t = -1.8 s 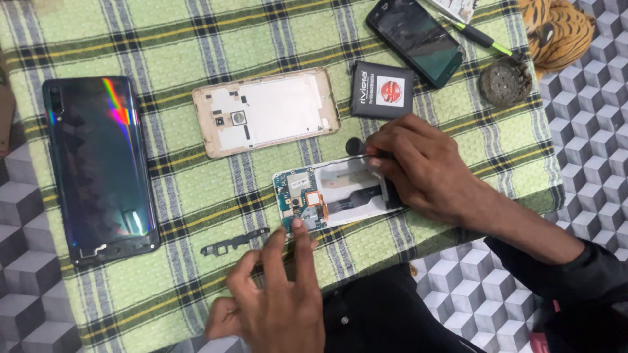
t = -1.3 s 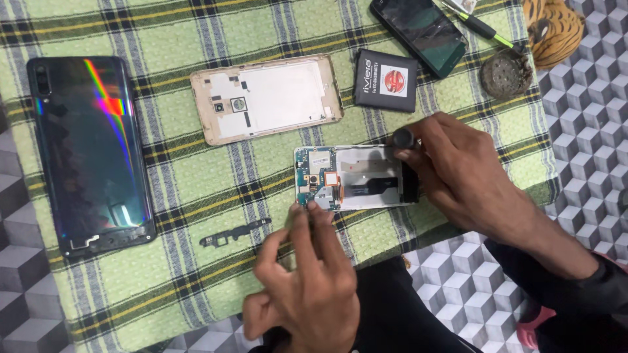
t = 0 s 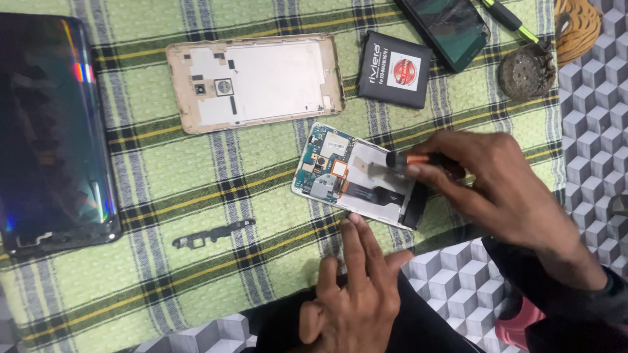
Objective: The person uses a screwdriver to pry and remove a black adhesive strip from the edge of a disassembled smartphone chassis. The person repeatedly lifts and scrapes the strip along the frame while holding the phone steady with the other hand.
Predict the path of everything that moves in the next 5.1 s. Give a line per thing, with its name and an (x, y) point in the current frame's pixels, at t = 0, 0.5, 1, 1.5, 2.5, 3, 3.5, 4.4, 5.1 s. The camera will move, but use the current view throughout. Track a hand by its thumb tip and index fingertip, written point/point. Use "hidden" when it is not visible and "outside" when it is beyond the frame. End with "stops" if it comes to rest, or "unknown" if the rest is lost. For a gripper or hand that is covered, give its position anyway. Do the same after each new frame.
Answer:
orange and black screwdriver: (417, 160) (421, 199) (415, 199) (408, 167) (435, 168) (399, 211) (396, 210) (396, 196) (391, 190)
open smartphone chassis with circuit board: (361, 177) (362, 189) (365, 195) (370, 168) (377, 159) (378, 160) (380, 162) (379, 155) (378, 156)
flat black cover strip: (415, 206) (400, 238) (373, 256) (356, 230) (324, 181) (325, 179) (327, 179) stops
left hand: (406, 255)/(353, 227) (438, 284)/(341, 231) (396, 254)/(321, 206) (349, 242)/(319, 184) (311, 231)/(315, 202) (301, 223)/(321, 200) (305, 212)/(324, 193) (310, 210)/(326, 187) (309, 209)/(326, 188)
right hand: (417, 169)/(412, 158) (418, 205)/(415, 201) (418, 212)/(409, 211) (425, 194)/(397, 176) (485, 180)/(387, 128) (440, 205)/(368, 204) (426, 207)/(357, 211) (439, 173)/(353, 203) (434, 159)/(357, 208)

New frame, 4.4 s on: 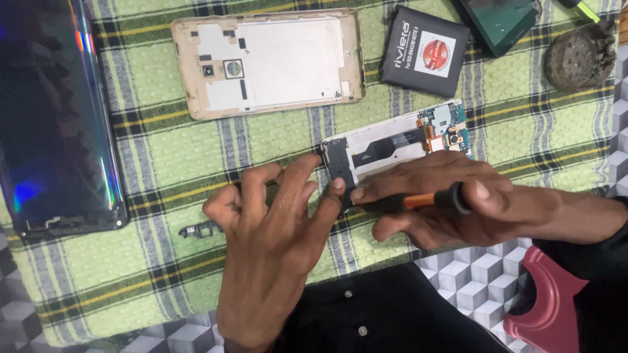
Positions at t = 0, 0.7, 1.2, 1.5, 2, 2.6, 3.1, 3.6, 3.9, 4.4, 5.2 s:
orange and black screwdriver: (412, 201) (407, 192) (406, 196) (460, 167) (426, 116) (424, 109) (426, 101) (431, 95) (431, 101) (430, 182) (417, 175)
left hand: (319, 207)/(336, 185) (318, 204)/(337, 185) (314, 201)/(334, 184) (340, 218)/(343, 205) (341, 220)/(327, 188) (333, 199)/(318, 148) (321, 184)/(340, 165) (345, 209)/(365, 194) (321, 205)/(344, 190) (307, 209)/(327, 183) (316, 213)/(341, 187)
right hand: (464, 182)/(365, 203) (459, 164)/(369, 206) (451, 171)/(365, 211) (518, 136)/(407, 138) (419, 123)/(493, 53) (415, 111)/(481, 45) (426, 106)/(478, 39) (435, 95)/(481, 47) (434, 106)/(488, 53) (475, 161)/(376, 171) (450, 168)/(382, 199)

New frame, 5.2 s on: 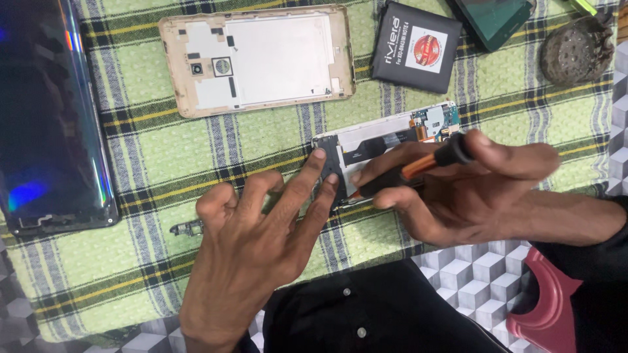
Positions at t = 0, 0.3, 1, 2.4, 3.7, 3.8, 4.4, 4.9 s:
orange and black screwdriver: (407, 173) (398, 165) (397, 178) (376, 131) (388, 152) stops
left hand: (307, 211)/(330, 185) (303, 212)/(326, 182) (300, 212)/(320, 173) (293, 217)/(316, 174) stops
right hand: (439, 165)/(373, 196) (450, 149)/(401, 180) (446, 156)/(367, 186) (361, 163)/(413, 84) (370, 180)/(436, 111) (368, 177)/(433, 107) (367, 175)/(443, 103) (370, 172)/(446, 100)

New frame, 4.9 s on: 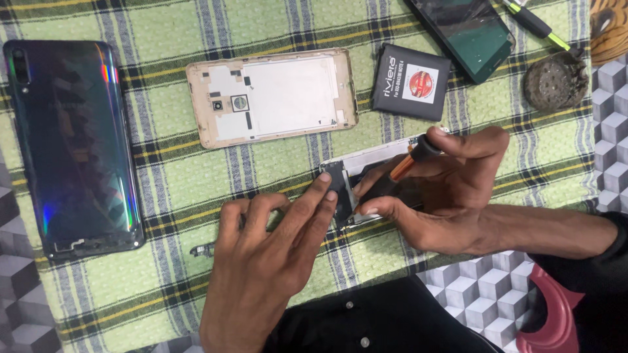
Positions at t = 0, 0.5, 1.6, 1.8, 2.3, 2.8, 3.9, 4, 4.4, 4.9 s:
orange and black screwdriver: (395, 175) (397, 171) (394, 173) (388, 184) (403, 189) (397, 181) (398, 175) (400, 173) stops
left hand: (305, 234)/(327, 196) (307, 234)/(327, 197) (306, 234)/(326, 196) (308, 232)/(326, 197) (308, 232)/(325, 200) (307, 234)/(327, 199) (312, 221)/(324, 198) stops
right hand: (376, 194)/(442, 131) (376, 193)/(443, 122) (375, 191)/(434, 128) (368, 218)/(432, 148) (377, 209)/(451, 151) (379, 198)/(441, 146) (380, 199)/(443, 137) (382, 193)/(443, 134) (396, 196)/(431, 148) (453, 151)/(424, 197)

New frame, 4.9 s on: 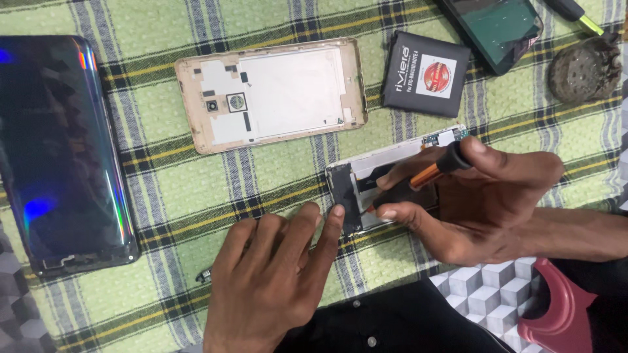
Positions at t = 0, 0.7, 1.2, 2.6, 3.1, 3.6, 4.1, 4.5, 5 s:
orange and black screwdriver: (417, 181) (406, 183) (415, 188) (409, 221) (408, 224) (400, 230) (396, 223) (409, 210) (407, 207)
right hand: (473, 154)/(440, 205) (392, 205)/(461, 166) (393, 204)/(466, 163) (430, 239)/(395, 208) (383, 245)/(447, 217) (377, 249)/(433, 226) (378, 235)/(434, 225) (393, 220)/(451, 195) (392, 219)/(445, 191)

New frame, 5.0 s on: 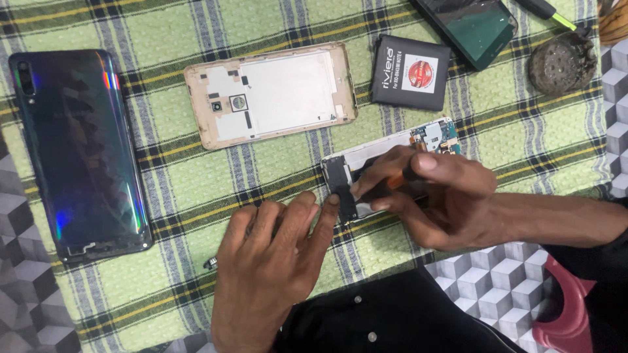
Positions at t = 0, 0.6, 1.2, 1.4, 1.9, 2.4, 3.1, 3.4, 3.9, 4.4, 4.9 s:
orange and black screwdriver: (392, 183) (413, 189) (425, 128) (419, 129) (424, 121) (423, 113) (428, 98) (427, 102) stops
open smartphone chassis with circuit board: (394, 171) (392, 169) (393, 172) (393, 171) (391, 177) (401, 179) (408, 176) (409, 176) (404, 177) stops
left hand: (314, 221)/(329, 197) (311, 218)/(327, 195) (322, 229)/(337, 203) (322, 229)/(345, 202) (329, 232)/(343, 209) (314, 214)/(350, 198) (329, 205)/(373, 182) (342, 211)/(369, 182) (355, 205)/(371, 189) (349, 207)/(371, 190) (335, 247)/(314, 220)
right hand: (383, 201)/(419, 160) (417, 173)/(381, 175) (411, 135)/(470, 56) (408, 136)/(458, 58) (417, 129)/(463, 51) (423, 119)/(460, 51) (448, 87)/(443, 48) (441, 90)/(437, 54) (443, 89)/(434, 68) (443, 92)/(432, 57) (443, 92)/(434, 57)

